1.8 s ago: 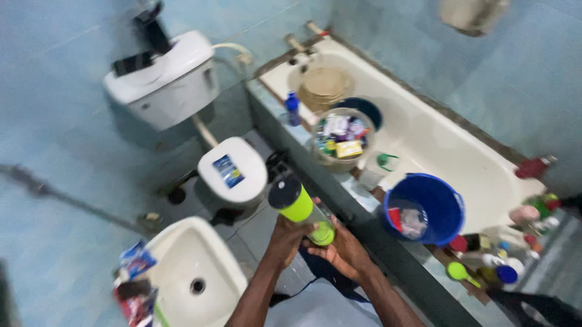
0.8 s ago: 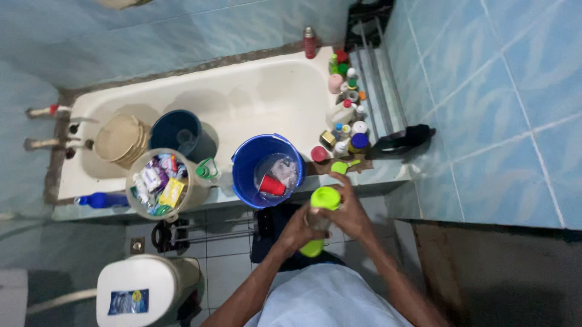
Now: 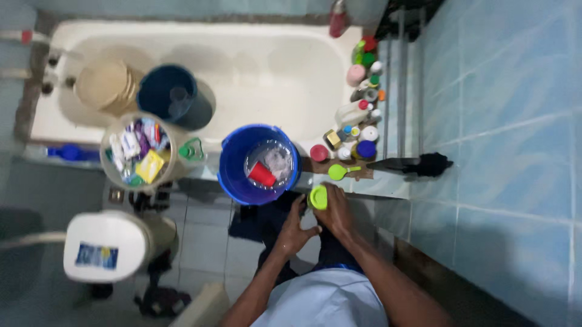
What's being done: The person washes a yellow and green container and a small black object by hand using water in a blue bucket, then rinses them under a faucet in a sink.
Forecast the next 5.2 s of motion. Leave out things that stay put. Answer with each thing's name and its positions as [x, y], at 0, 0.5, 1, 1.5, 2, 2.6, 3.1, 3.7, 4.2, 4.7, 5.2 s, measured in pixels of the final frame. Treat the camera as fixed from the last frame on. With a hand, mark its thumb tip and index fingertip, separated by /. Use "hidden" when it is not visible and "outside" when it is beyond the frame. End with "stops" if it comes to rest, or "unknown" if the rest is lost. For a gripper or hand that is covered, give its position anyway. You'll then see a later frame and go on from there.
clear and lime-green bottle with black base: [318, 198] [318, 171] [312, 197] [310, 184] stops
lime-green lid with strap: [337, 172] [337, 172] [337, 172] [337, 172] [337, 173] [281, 240] outside [157, 271] [209, 198] [214, 193] [222, 186]
white mesh sponge: [278, 162] [278, 162] [278, 162] [278, 162] [278, 162] [278, 162] [278, 162] [278, 162] [274, 161] [270, 171] [257, 160]
left hand: [322, 230]/[304, 195] [326, 214]/[304, 194] [315, 192]/[300, 187] [311, 183]/[304, 177] [301, 189]/[297, 189] [278, 249]/[279, 240] outside [150, 287]/[143, 273] [204, 197]/[201, 193] [208, 191]/[209, 185] [216, 191]/[215, 179]
right hand: [317, 208]/[324, 183] [321, 181]/[319, 158] [321, 185]/[322, 185] [326, 178]/[324, 176] [338, 180]/[332, 164] [283, 257]/[273, 231] outside [227, 231]/[228, 225] [263, 174]/[256, 158] [259, 162]/[265, 160] [242, 151]/[240, 146]

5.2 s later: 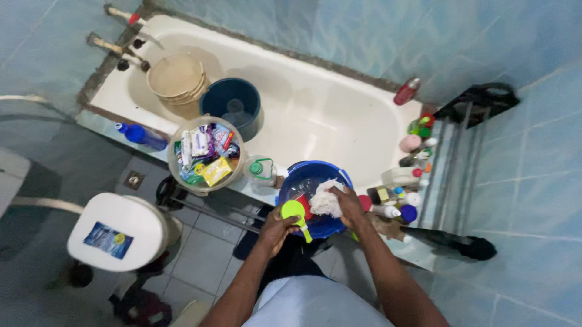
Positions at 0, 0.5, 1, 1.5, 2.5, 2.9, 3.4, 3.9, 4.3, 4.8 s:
lime-green lid with strap: [293, 213] [298, 201] [311, 193] [303, 192] [313, 212] [312, 211] hidden hidden hidden hidden
white mesh sponge: [326, 199] [311, 192] [319, 180] [315, 177] [306, 194] [306, 191] [304, 195] [311, 192] [313, 185] [314, 185]
left hand: [298, 218]/[296, 206] [309, 215]/[302, 194] [320, 207]/[313, 190] [308, 199]/[300, 188] [297, 183]/[308, 181] [297, 180]/[308, 178] [295, 177]/[304, 179] [288, 178]/[310, 190] [291, 176]/[305, 183] [297, 175]/[309, 189]
right hand: [328, 190]/[325, 185] [309, 191]/[312, 178] [317, 168]/[312, 171] [306, 178]/[310, 181] [305, 189]/[309, 184] [305, 181]/[311, 182] [304, 188]/[310, 186] [315, 182]/[317, 180] [309, 186]/[317, 181] [310, 184]/[319, 182]

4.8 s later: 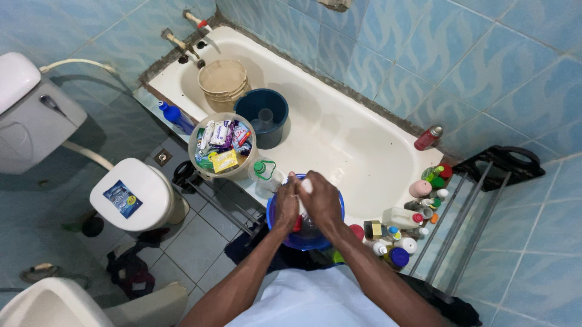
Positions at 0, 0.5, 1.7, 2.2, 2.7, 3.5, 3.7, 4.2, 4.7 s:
lime-green lid with strap: hidden [301, 197] [300, 192] [296, 180] [309, 227] [302, 202] [302, 212] stops
white mesh sponge: [306, 188] [332, 197] [320, 184] [299, 195] [299, 193] [324, 183] [312, 191] [307, 187] [305, 190]
left hand: [292, 174]/[301, 192] [299, 180]/[305, 184] [291, 181]/[296, 177] [291, 177]/[298, 178] [301, 179]/[308, 182] [301, 183]/[304, 190] [303, 187]/[310, 191] [302, 186]/[309, 187] [300, 176]/[305, 183]
right hand: [297, 181]/[307, 183] [333, 174]/[332, 181] [312, 176]/[314, 182] [294, 192]/[300, 185] [292, 187]/[303, 179] [317, 169]/[318, 173] [312, 174]/[309, 173] [300, 184]/[305, 180] [298, 187]/[305, 184]

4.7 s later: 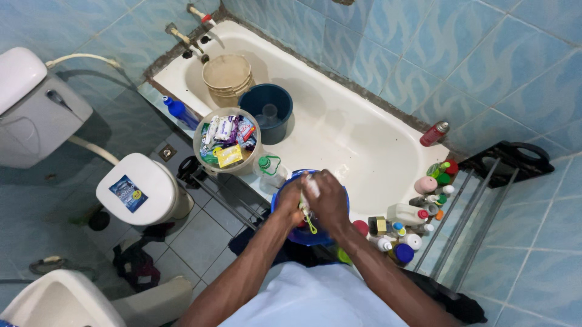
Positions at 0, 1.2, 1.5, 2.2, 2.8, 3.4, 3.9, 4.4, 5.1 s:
lime-green lid with strap: [305, 209] [309, 202] [303, 198] [297, 203] [306, 211] [302, 213] [302, 209] [304, 216] [304, 229]
white mesh sponge: [311, 187] [320, 181] [324, 201] [315, 200] [308, 185] [307, 191] [310, 193] [312, 191] [327, 191]
left hand: [305, 173]/[310, 180] [306, 177]/[309, 192] [286, 163]/[295, 178] [292, 179]/[299, 187] [300, 187]/[309, 196] [301, 186]/[307, 195] [302, 183]/[307, 196] [304, 190]/[310, 200] [311, 212]/[314, 203]
right hand: [303, 184]/[311, 182] [308, 171]/[316, 178] [306, 190]/[309, 184] [305, 187]/[308, 184] [305, 188]/[309, 180] [304, 193]/[311, 182] [305, 194]/[311, 187] [308, 192]/[314, 187] [322, 175]/[324, 181]

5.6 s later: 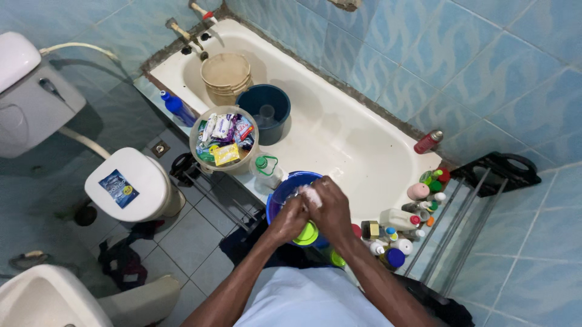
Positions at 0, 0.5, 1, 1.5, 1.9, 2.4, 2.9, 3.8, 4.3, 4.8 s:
lime-green lid with strap: [306, 233] [299, 228] [292, 231] [283, 241] [277, 238] [270, 220] [264, 215] outside outside outside
white mesh sponge: [311, 195] [316, 180] [324, 187] [302, 192] [317, 210] [302, 218] [268, 239] [176, 299] hidden hidden
left hand: [310, 209]/[311, 210] [309, 206]/[314, 203] [302, 199]/[309, 200] [301, 211]/[300, 224] [279, 205]/[283, 214] [259, 188]/[266, 197] [235, 201]/[249, 207] outside outside outside
right hand: [308, 195]/[310, 186] [307, 172]/[315, 174] [328, 159]/[326, 166] [293, 187]/[300, 198] [314, 195]/[313, 196] [308, 207]/[304, 210] [270, 218]/[269, 204] outside outside outside

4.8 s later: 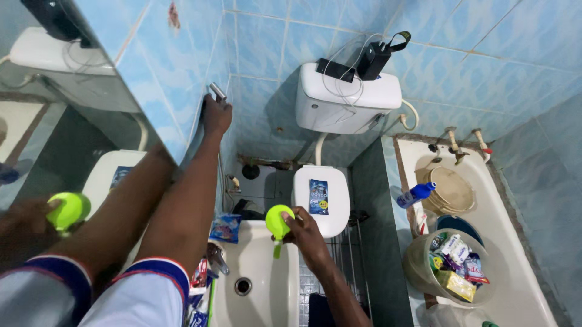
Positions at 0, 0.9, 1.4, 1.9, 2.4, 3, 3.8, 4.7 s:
lime-green lid with strap: [279, 220] [302, 215] [305, 269] [269, 307] [273, 298] [269, 292] [272, 281] [279, 252]
chrome hand sprayer with hose: [216, 94] [262, 159] [242, 265] outside [236, 297] [237, 306] [235, 288] [239, 282]
left hand: [229, 103]/[212, 95] [273, 156]/[263, 145] [258, 250]/[255, 253] outside/[252, 323] [255, 293]/[255, 290] [247, 297]/[249, 294] [257, 285]/[259, 281] [257, 283]/[257, 282]
right hand: [286, 213]/[282, 215] [311, 213]/[304, 205] [314, 271]/[307, 253] [275, 295]/[265, 305] [284, 281]/[267, 293] [279, 282]/[264, 286] [272, 273]/[270, 271] [282, 249]/[275, 246]

